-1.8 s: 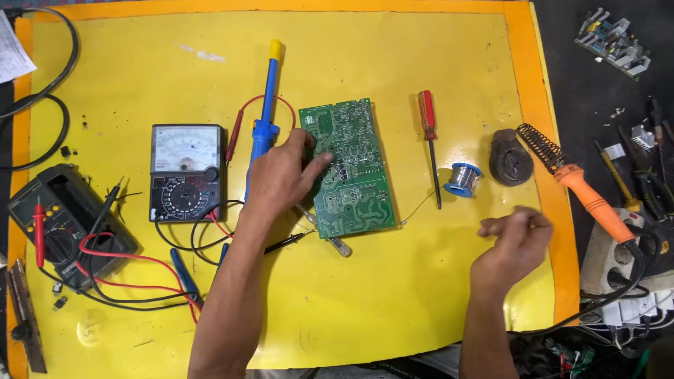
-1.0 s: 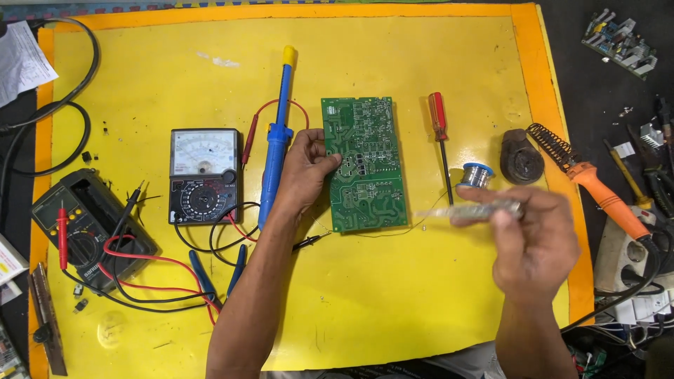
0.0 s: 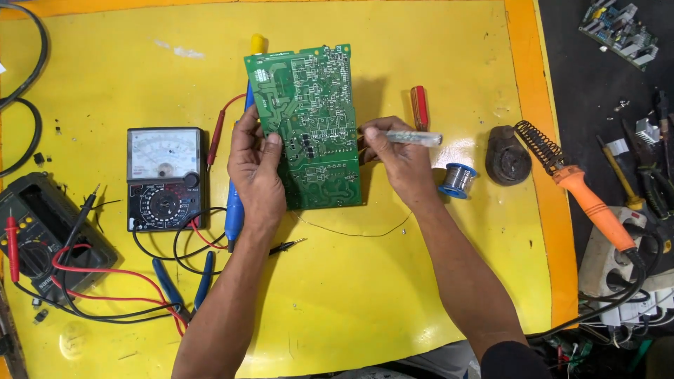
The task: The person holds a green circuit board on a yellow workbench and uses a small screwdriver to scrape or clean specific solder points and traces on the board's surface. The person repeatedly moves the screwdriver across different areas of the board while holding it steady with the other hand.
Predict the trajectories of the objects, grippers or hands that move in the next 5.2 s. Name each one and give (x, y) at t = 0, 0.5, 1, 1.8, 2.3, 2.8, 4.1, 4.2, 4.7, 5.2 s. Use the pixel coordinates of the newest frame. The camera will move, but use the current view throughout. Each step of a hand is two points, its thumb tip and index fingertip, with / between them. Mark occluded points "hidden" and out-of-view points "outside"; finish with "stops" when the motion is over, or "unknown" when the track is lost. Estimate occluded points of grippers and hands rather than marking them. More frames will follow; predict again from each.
green circuit board: (309, 128) (297, 130) (300, 135) (303, 138) (304, 139) (303, 140) (306, 141) (306, 141) (311, 142) (321, 147)
clear-handled tester screwdriver: (403, 137) (408, 157) (386, 165) (390, 166) (389, 166) (383, 167) (399, 165) (400, 165) (391, 170) (387, 174)
left hand: (275, 136)/(255, 106) (275, 134)/(257, 112) (278, 133)/(261, 112) (278, 136)/(263, 117) (280, 136)/(264, 117) (279, 139)/(260, 116) (281, 140)/(264, 118) (281, 139)/(265, 119) (287, 141)/(269, 118) (296, 145)/(282, 122)
right hand: (372, 132)/(365, 130) (373, 140)/(378, 126) (350, 155)/(352, 146) (352, 159)/(352, 151) (351, 161)/(351, 154) (348, 158)/(346, 149) (362, 156)/(363, 150) (363, 155)/(364, 147) (356, 158)/(358, 152) (349, 159)/(349, 151)

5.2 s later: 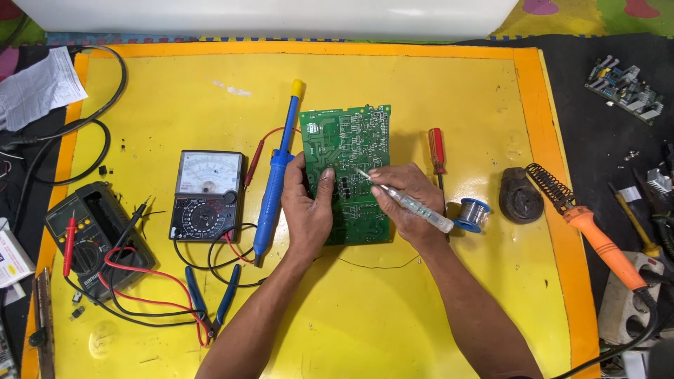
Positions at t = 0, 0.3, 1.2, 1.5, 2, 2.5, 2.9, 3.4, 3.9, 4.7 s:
right hand: (373, 186)/(374, 179) (369, 190)/(370, 183) (369, 189)/(369, 184) (371, 187)/(371, 181) (373, 185)/(375, 179) (385, 179)/(386, 175) (387, 179)/(388, 175) stops

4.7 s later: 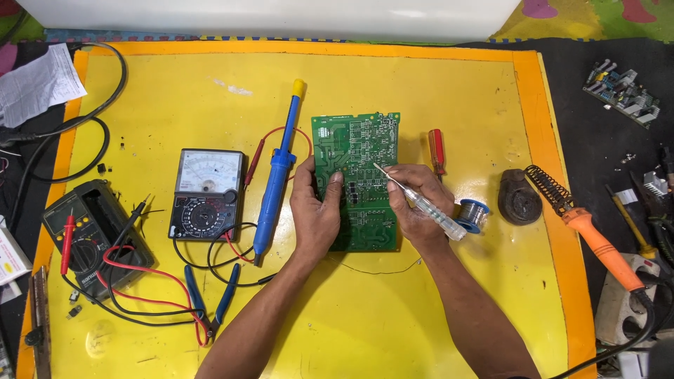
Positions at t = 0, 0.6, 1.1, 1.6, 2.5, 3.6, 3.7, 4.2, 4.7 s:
clear-handled tester screwdriver: (420, 201) (424, 203) (423, 202) (422, 203) (434, 200) (429, 199) (427, 198) (430, 194) (444, 187)
right hand: (391, 180)/(392, 176) (392, 182)/(394, 180) (394, 178)/(395, 176) (393, 182)/(393, 178) (407, 175)/(411, 172) (403, 174)/(403, 168) (401, 177)/(401, 169) (409, 171)/(412, 160) (415, 165)/(419, 154)

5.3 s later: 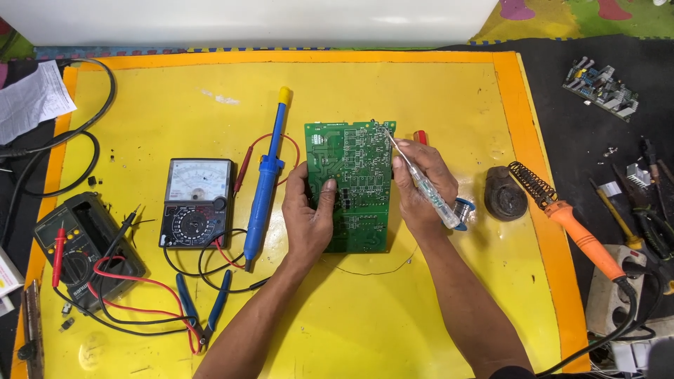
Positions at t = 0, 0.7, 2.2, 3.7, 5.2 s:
clear-handled tester screwdriver: (423, 182) (419, 184) (398, 190) (397, 187) (403, 197)
right hand: (399, 158)/(402, 147) (390, 164)/(390, 155) (373, 168)/(373, 159) (372, 165)/(374, 156) (370, 178)/(371, 174)

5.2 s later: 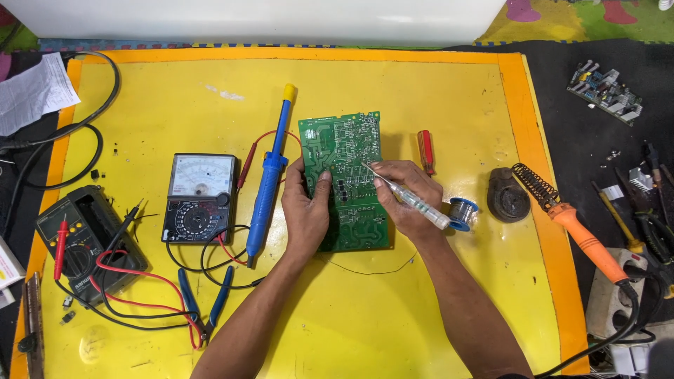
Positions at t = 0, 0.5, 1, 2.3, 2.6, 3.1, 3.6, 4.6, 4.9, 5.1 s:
right hand: (374, 176)/(376, 172) (376, 177)/(375, 173) (376, 176)/(378, 174) (366, 187)/(367, 183) (366, 186)/(366, 180) (376, 180)/(373, 176) (372, 189)/(370, 186) stops

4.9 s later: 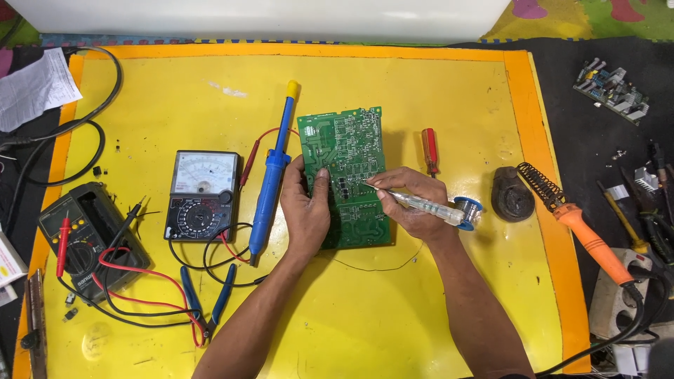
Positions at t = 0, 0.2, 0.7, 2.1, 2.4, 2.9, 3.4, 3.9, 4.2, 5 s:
clear-handled tester screwdriver: (416, 202) (414, 203) (419, 198) (415, 209) (412, 207) (392, 218) (390, 213) (395, 212) (395, 210) (412, 197)
right hand: (376, 191)/(375, 188) (376, 191)/(375, 188) (379, 187)/(380, 184) (378, 190)/(378, 188) (375, 189)/(374, 187) (365, 188)/(364, 188) (365, 186)/(364, 185) (366, 187)/(367, 186) (369, 185)/(367, 185) (382, 173)/(384, 166)

